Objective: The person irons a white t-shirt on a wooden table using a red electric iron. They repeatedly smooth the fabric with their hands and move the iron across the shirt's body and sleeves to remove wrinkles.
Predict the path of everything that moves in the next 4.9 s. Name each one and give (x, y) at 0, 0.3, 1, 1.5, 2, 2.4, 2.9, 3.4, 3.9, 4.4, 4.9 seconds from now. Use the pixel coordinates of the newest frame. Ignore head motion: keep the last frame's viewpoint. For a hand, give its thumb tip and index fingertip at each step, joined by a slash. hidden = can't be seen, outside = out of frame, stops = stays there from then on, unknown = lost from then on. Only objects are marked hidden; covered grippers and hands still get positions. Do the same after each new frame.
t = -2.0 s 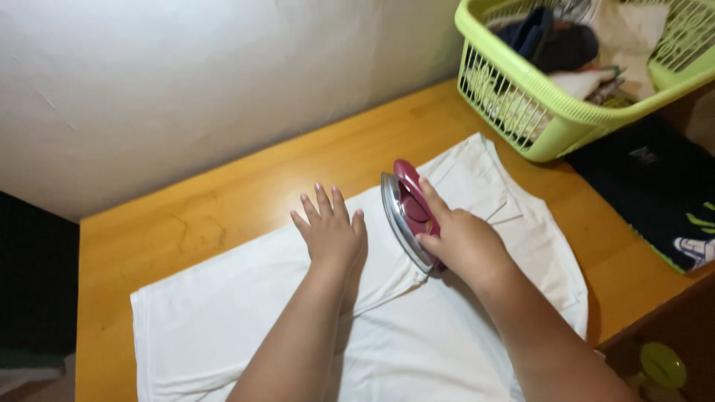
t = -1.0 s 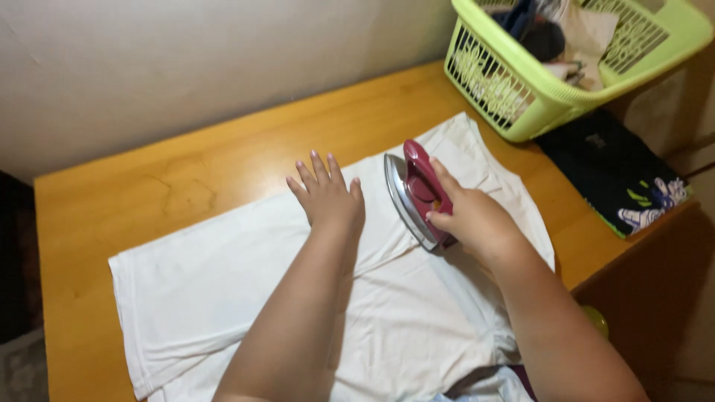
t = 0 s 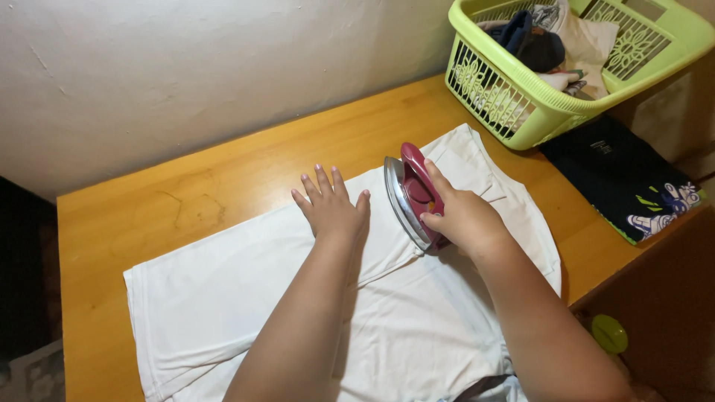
red electric iron: (416, 199) (426, 211) (418, 189) (426, 209) (430, 183) (436, 190) (448, 156) (465, 176) (475, 157) (485, 159) (486, 157)
right hand: (422, 221)/(430, 164) (434, 237)/(441, 179) (419, 220)/(433, 154) (428, 237)/(446, 178) (427, 204)/(446, 150) (429, 207)/(459, 158) (441, 178)/(467, 125) (459, 196)/(486, 144) (470, 177)/(495, 127) (477, 179)/(507, 130) (480, 176)/(506, 130)

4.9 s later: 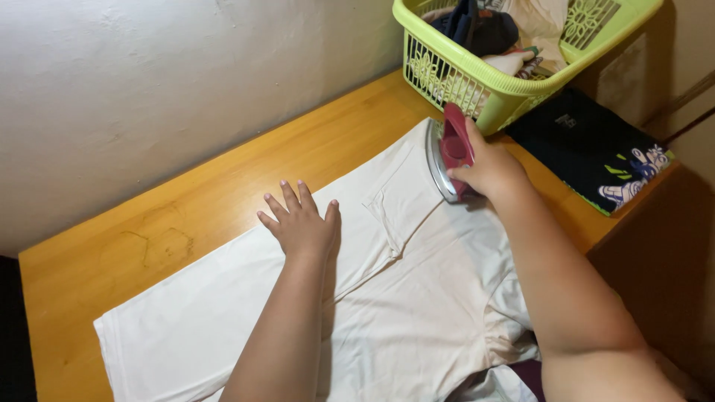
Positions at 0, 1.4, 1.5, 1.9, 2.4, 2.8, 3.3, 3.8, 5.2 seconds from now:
red electric iron: (450, 154) (460, 180) (461, 181) (458, 181) (461, 198) (471, 202) (471, 202) (464, 185) (359, 214)
left hand: (333, 201)/(300, 186) (187, 350)/(154, 334) (152, 388)/(123, 375) outside outside (182, 326)/(146, 307) (153, 333)/(140, 316) (118, 335)/(110, 330) (122, 326)/(107, 316)
right hand: (448, 174)/(468, 121) (454, 196)/(477, 144) (455, 196)/(478, 142) (456, 201)/(478, 142) (446, 212)/(465, 166) (439, 326)/(434, 286) (512, 247)/(518, 227) (466, 184)/(485, 179) (386, 194)/(369, 174)

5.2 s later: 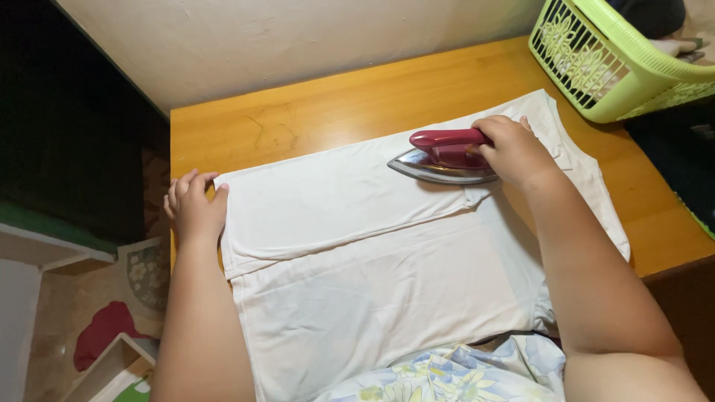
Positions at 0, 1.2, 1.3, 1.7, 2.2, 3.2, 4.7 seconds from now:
red electric iron: (450, 157) (404, 148) (413, 145) (363, 161) (281, 170) (363, 160) (315, 191)
right hand: (479, 151)/(469, 128) (425, 142)/(421, 120) (436, 137)/(430, 116) (389, 155)/(382, 130) (308, 165)/(300, 139) (383, 158)/(375, 134) (340, 182)/(328, 161)

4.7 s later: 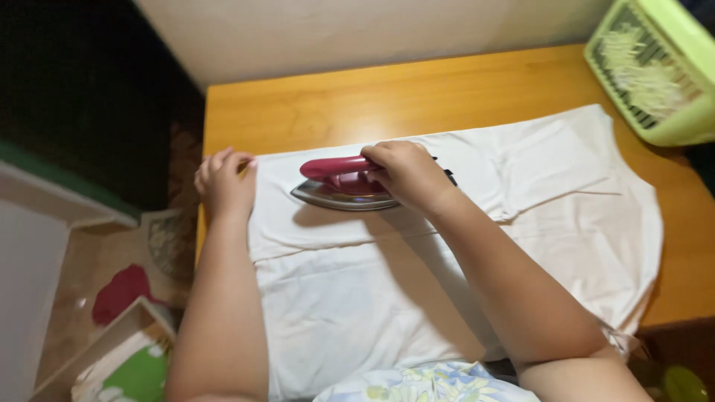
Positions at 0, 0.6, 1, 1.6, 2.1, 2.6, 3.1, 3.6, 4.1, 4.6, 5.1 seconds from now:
red electric iron: (349, 184) (401, 179) (419, 186) (321, 215) (474, 191) (693, 227) (696, 230) outside stops
white t-shirt: (430, 240) (430, 240) (430, 240) (430, 240) (430, 240) (430, 240) (430, 240) (437, 212) (440, 190) (453, 202) (456, 214)
left hand: (255, 166)/(252, 161) (260, 170)/(247, 163) (262, 166)/(250, 161) (264, 168)/(251, 162) (267, 165)/(256, 159) (332, 208)/(310, 175) (327, 208)/(305, 173) (329, 181)/(301, 152) (330, 158)/(305, 133) (316, 161)/(305, 144) (561, 321)/(580, 293)
right hand: (374, 177)/(364, 155) (428, 177)/(419, 152) (447, 184)/(436, 159) (348, 209)/(332, 185) (509, 199)/(508, 172) outside (700, 222)/outside (528, 145)/(538, 125) (547, 120)/(552, 104) (587, 313)/(604, 281) (647, 349)/(645, 329)

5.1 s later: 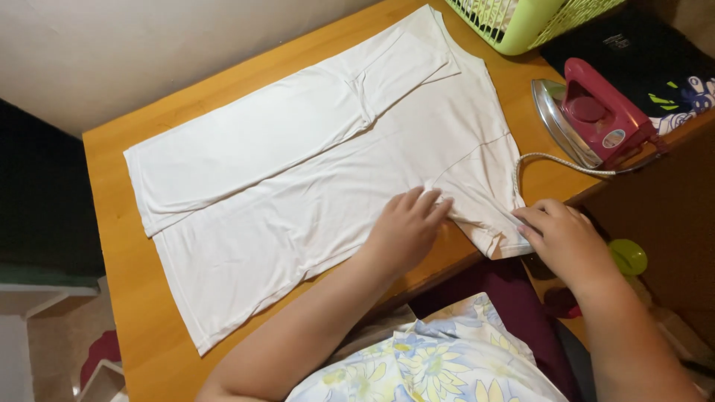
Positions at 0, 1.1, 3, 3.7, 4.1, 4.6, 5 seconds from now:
red electric iron: (591, 117) (591, 117) (567, 104) (446, 110) (435, 114) (344, 161) (280, 185)
left hand: (434, 228)/(440, 198) (246, 299)/(210, 279) (370, 348)/(361, 364) (173, 206)/(128, 209) (171, 219)/(98, 215) stops
right hand: (521, 231)/(516, 215) (491, 236)/(496, 197) (594, 88)/(610, 84) (476, 90)/(451, 80) (455, 98)/(448, 91) (354, 149)/(348, 134) (287, 169)/(283, 160)

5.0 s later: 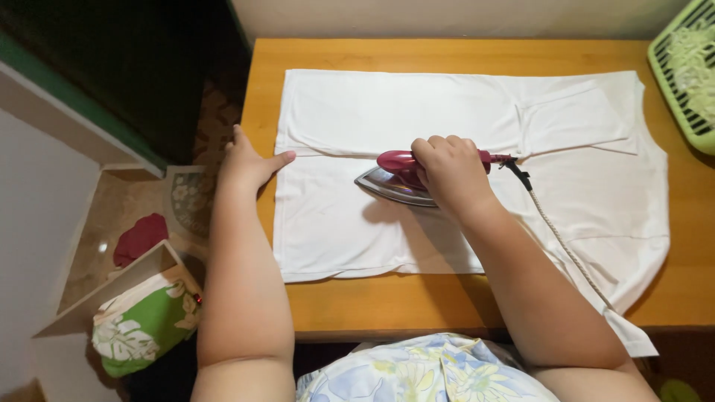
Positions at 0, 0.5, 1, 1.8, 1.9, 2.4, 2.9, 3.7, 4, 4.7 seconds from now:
red electric iron: (407, 179) (507, 197) outside outside stops
white t-shirt: (497, 184) (497, 184) (497, 184) (465, 175) (464, 176) (460, 181) (460, 181) (460, 177) (462, 168) (474, 197)
left hand: (295, 156)/(234, 130) (289, 159)/(234, 132) (361, 244)/(344, 187) (361, 137)/(343, 112) (362, 137)/(342, 112) (358, 135)/(341, 112) (411, 194)/(409, 165) (363, 145)/(344, 120) (365, 134)/(352, 109) (488, 278)/(483, 236)
right hand: (422, 167)/(426, 158) (538, 206)/(531, 187) outside (572, 149)/(587, 135) (569, 150)/(585, 133) (581, 236)/(589, 208) (602, 316)/(617, 282) (577, 158)/(591, 138) (579, 141)/(597, 115) (582, 308)/(585, 277)

